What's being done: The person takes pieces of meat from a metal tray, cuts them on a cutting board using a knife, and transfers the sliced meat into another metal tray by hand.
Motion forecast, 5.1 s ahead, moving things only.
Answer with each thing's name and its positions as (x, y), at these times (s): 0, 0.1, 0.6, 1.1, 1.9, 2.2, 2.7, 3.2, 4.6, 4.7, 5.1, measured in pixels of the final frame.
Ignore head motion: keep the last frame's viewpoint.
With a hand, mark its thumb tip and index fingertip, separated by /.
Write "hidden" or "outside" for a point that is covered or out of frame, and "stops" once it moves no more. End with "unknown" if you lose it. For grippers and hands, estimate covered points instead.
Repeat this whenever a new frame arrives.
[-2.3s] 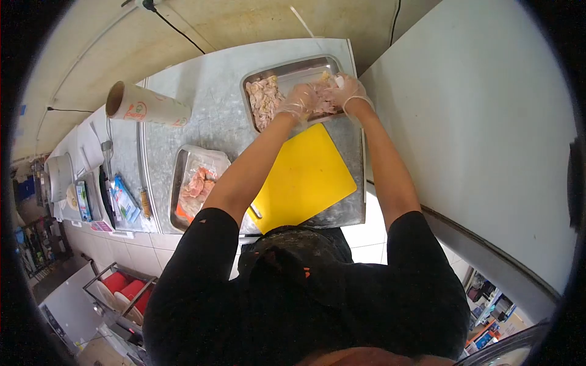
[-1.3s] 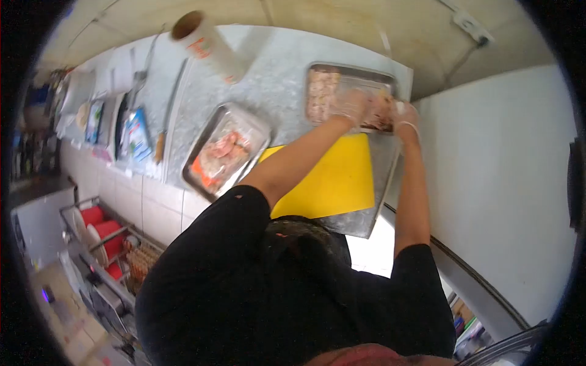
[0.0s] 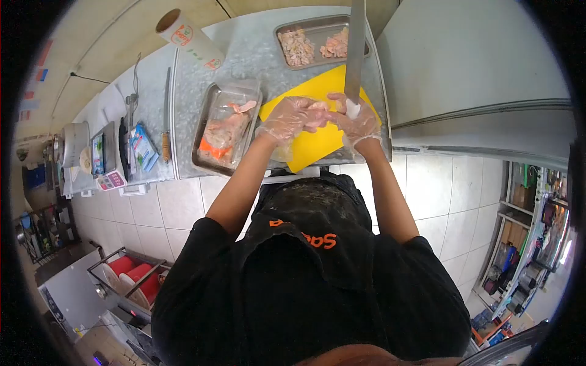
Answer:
large knife with white handle: (355, 59) (358, 64) (362, 68) (349, 59) (358, 83) (347, 109) (348, 120) (349, 118) (335, 116) (338, 127) (345, 145)
strip of raw pink meat: (317, 113) (323, 125) (343, 129) (349, 111) (341, 115) (343, 113) (343, 110) (342, 110) (334, 108) stops
left hand: (324, 109)/(326, 107) (331, 121)/(330, 113) (345, 130)/(336, 131) (353, 121)/(352, 110) (335, 121)/(333, 104) (341, 122)/(343, 113) (339, 117)/(339, 116) (339, 113)/(338, 113) (329, 116)/(327, 115) stops
right hand: (326, 116)/(334, 104) (335, 121)/(343, 112) (360, 120)/(364, 117) (353, 110)/(358, 109) (363, 116)/(370, 115) (358, 131)/(356, 147) (356, 153)/(364, 150) (357, 155)/(362, 147) (342, 160)/(348, 148) (346, 168)/(351, 153) (346, 168)/(353, 178)

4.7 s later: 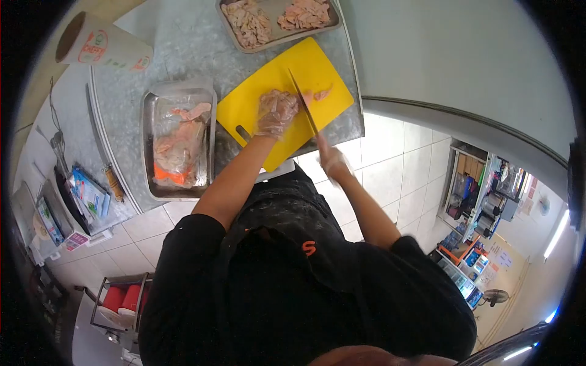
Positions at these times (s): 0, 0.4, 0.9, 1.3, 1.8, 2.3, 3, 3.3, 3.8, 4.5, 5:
large knife with white handle: (306, 110) (316, 128) (310, 98) (302, 93) (307, 107) (313, 127) (342, 98) (290, 70) outside (309, 44) (326, 71)
strip of raw pink meat: (306, 96) (307, 100) (306, 101) (309, 98) (310, 94) (309, 95) (319, 97) (307, 93) (308, 13) hidden hidden
left hand: (299, 103)/(296, 101) (297, 103)/(294, 101) (299, 107)/(297, 102) (299, 105)/(296, 103) (298, 101)/(293, 100) (296, 100)/(291, 98) (315, 97)/(315, 94) (316, 86)/(314, 81) (292, 25)/(285, 18) (194, 108)/(192, 108) (203, 110)/(201, 109)
right hand: (322, 154)/(323, 137) (324, 157)/(329, 161) (315, 130)/(314, 152) (309, 123)/(309, 137) (312, 150)/(318, 142) (317, 164)/(326, 148) (331, 130)/(343, 126) (314, 93)/(320, 82) (332, 20)/(335, 19) (314, 104)/(311, 96) (321, 128)/(322, 120)

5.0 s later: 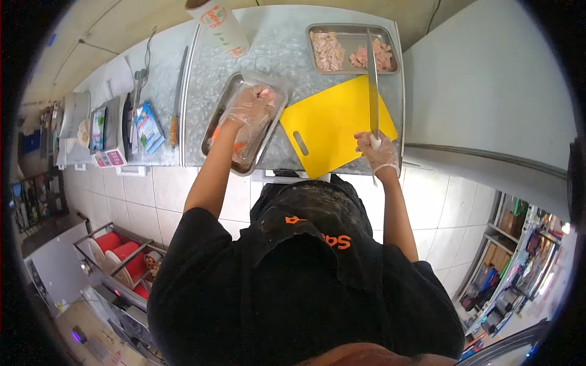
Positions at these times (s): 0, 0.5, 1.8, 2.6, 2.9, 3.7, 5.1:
large knife with white handle: (374, 96) (417, 89) (368, 123) (369, 139) (369, 132) (369, 121) (354, 120)
small strip of raw pink meat: (265, 94) (382, 116) (363, 114) (365, 113) (364, 112) (362, 112) (352, 115)
left hand: (275, 96)/(273, 97) (390, 117)/(387, 115) (362, 120)/(366, 118) (362, 118)/(359, 117) (362, 120)/(359, 119) (360, 119)/(355, 119) (346, 119)/(349, 117)
right hand: (360, 141)/(362, 137) (394, 126)/(399, 123) (370, 160)/(373, 159) (375, 162)/(369, 185) (375, 156)/(375, 177) (371, 156)/(376, 155) (356, 154)/(362, 144)

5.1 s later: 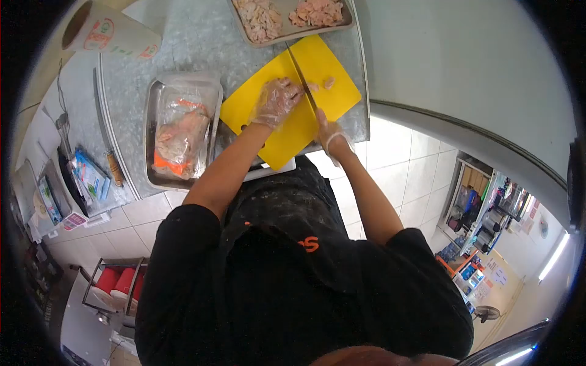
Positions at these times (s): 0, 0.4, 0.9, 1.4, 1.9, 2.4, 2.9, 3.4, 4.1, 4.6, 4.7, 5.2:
large knife with white handle: (307, 90) (313, 104) (312, 96) (315, 106) (314, 57) outside (296, 63) outside (272, 78) (249, 80) stops
left hand: (299, 95)/(302, 91) (301, 94)/(299, 92) (299, 92)/(296, 89) (297, 88)/(293, 85) (298, 93)/(295, 90) (299, 93)/(294, 88) (306, 77)/(304, 75) (287, 35)/(284, 29) (182, 160)/(155, 150) (178, 161)/(150, 145) (180, 157)/(150, 139) (187, 158)/(150, 138)
right hand: (317, 130)/(321, 115) (325, 135)/(329, 136) (326, 143)/(328, 125) (325, 147)/(329, 133) (331, 95)/(341, 83) (334, 30)/(337, 28) (310, 85)/(307, 75) (339, 29)/(342, 30) (282, 109)/(297, 93) (191, 129)/(187, 113) (192, 130)/(182, 114) (192, 141)/(179, 121)

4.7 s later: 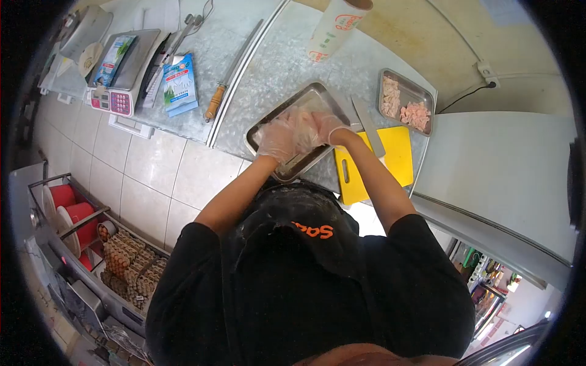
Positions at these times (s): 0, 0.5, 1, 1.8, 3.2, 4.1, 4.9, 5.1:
large knife with white handle: (370, 131) (370, 131) (370, 131) (378, 153) (416, 137) (405, 139) (411, 139) (403, 142)
clump of raw pink meat: hidden (315, 119) (389, 146) (378, 158) (377, 167) (373, 155) stops
left hand: (302, 141)/(293, 109) (303, 146)/(291, 109) (339, 149)/(334, 113) (374, 166)/(368, 161) (391, 163)/(389, 152) (411, 182)/(405, 180) (387, 177)/(381, 172) (392, 180)/(387, 168)
right hand: (312, 132)/(311, 116) (319, 138)/(316, 118) (387, 153)/(387, 137) (402, 188)/(402, 183) (402, 175)/(404, 170) (413, 185)/(417, 179) (412, 174)/(415, 170) (402, 176)/(407, 173)

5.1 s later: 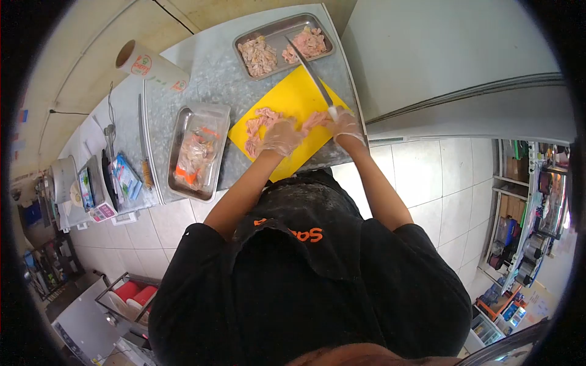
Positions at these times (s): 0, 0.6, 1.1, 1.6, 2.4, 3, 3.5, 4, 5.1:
large knife with white handle: (316, 81) (304, 80) (326, 70) (347, 86) (321, 108) (335, 134) (327, 115) (347, 137) (315, 65)
left hand: (306, 134)/(298, 124) (318, 117)/(309, 117) (305, 116)/(303, 118) (323, 124)/(320, 109) (321, 120)/(318, 117) (320, 118)/(319, 110) (319, 118)/(319, 111) (318, 119)/(315, 115) (325, 114)/(322, 110)
right hand: (328, 118)/(336, 109) (317, 116)/(326, 111) (329, 112)/(333, 107) (345, 125)/(354, 120) (332, 134)/(334, 145) (344, 161)/(348, 160) (347, 154)/(343, 139) (359, 166)/(364, 177) (328, 116)/(333, 112)

